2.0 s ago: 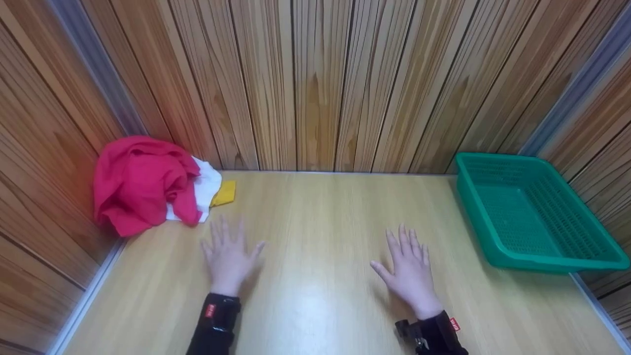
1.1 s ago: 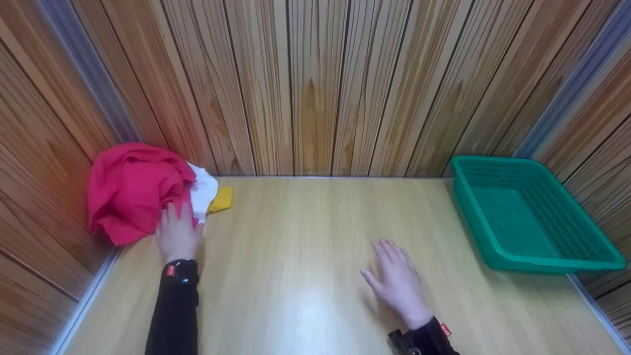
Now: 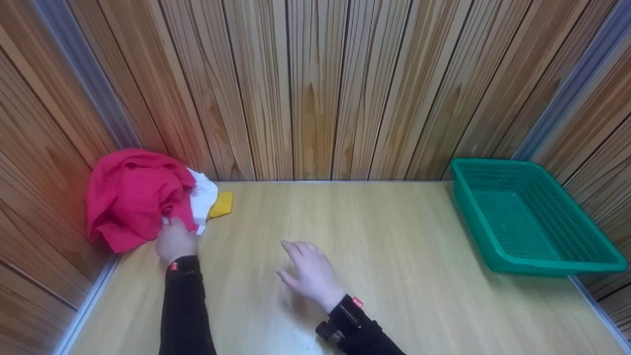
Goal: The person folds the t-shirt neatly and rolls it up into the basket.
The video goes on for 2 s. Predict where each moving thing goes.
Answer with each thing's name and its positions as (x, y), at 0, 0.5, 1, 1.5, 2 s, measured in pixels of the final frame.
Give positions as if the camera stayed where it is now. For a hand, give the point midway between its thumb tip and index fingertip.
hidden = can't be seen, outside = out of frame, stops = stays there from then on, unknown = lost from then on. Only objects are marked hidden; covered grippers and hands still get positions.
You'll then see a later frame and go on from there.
red t-shirt: (138, 196) (138, 196) (138, 198) (143, 201) (175, 219)
left hand: (189, 230) (182, 226) (197, 215) (216, 199) (250, 197)
right hand: (286, 256) (279, 261) (276, 255) (281, 241) (297, 229)

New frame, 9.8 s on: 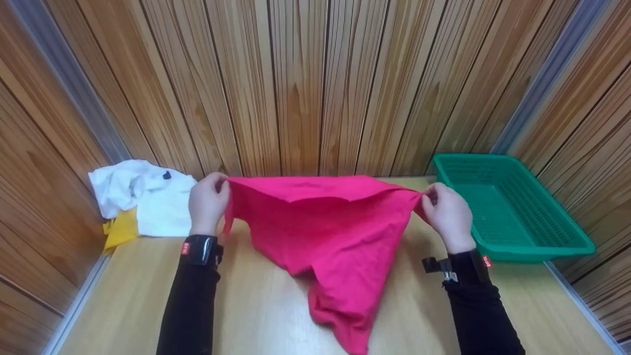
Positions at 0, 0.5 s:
red t-shirt: (330, 235) (336, 216)
left hand: (233, 181) (226, 167)
right hand: (431, 196) (444, 174)

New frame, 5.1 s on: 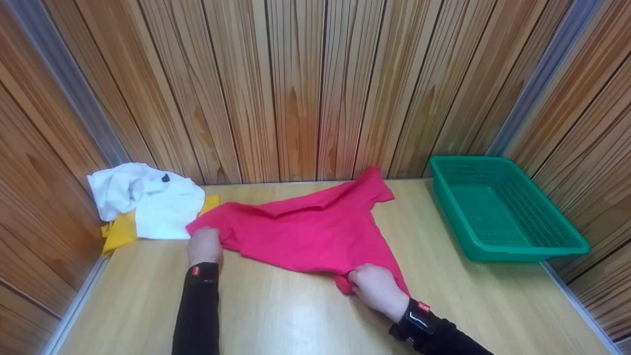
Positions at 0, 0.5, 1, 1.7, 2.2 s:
red t-shirt: (315, 236) (313, 235) (312, 231) (319, 233) (324, 224)
left hand: (220, 243) (216, 249) (210, 255) (206, 230) (191, 211)
right hand: (359, 287) (383, 270) (400, 247) (430, 217) (436, 198)

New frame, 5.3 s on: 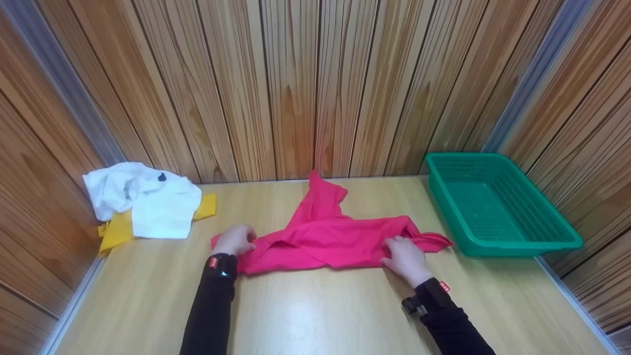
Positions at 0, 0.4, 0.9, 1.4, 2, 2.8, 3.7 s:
red t-shirt: (323, 243) (323, 242) (319, 239) (313, 226) (313, 225) (300, 220) (300, 194)
left hand: (260, 245) (260, 251) (246, 237) (230, 214) (209, 207) (211, 189) (224, 192)
right hand: (388, 255) (389, 258) (395, 238) (398, 210) (416, 199) (385, 175) (391, 177)

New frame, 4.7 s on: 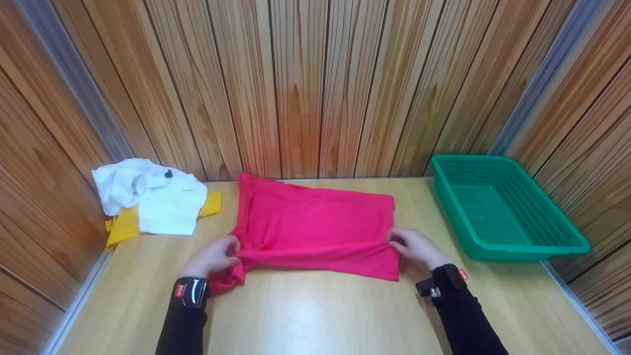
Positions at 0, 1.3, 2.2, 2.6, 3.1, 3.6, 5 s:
red t-shirt: (310, 230) (311, 240) (307, 243) (304, 245) (303, 245) (301, 243) (307, 253)
left hand: (244, 258) (246, 234) (219, 248) (216, 259) (219, 260) (219, 254) (232, 254)
right hand: (394, 244) (401, 235) (404, 235) (404, 231) (405, 231) (407, 210) (398, 241)

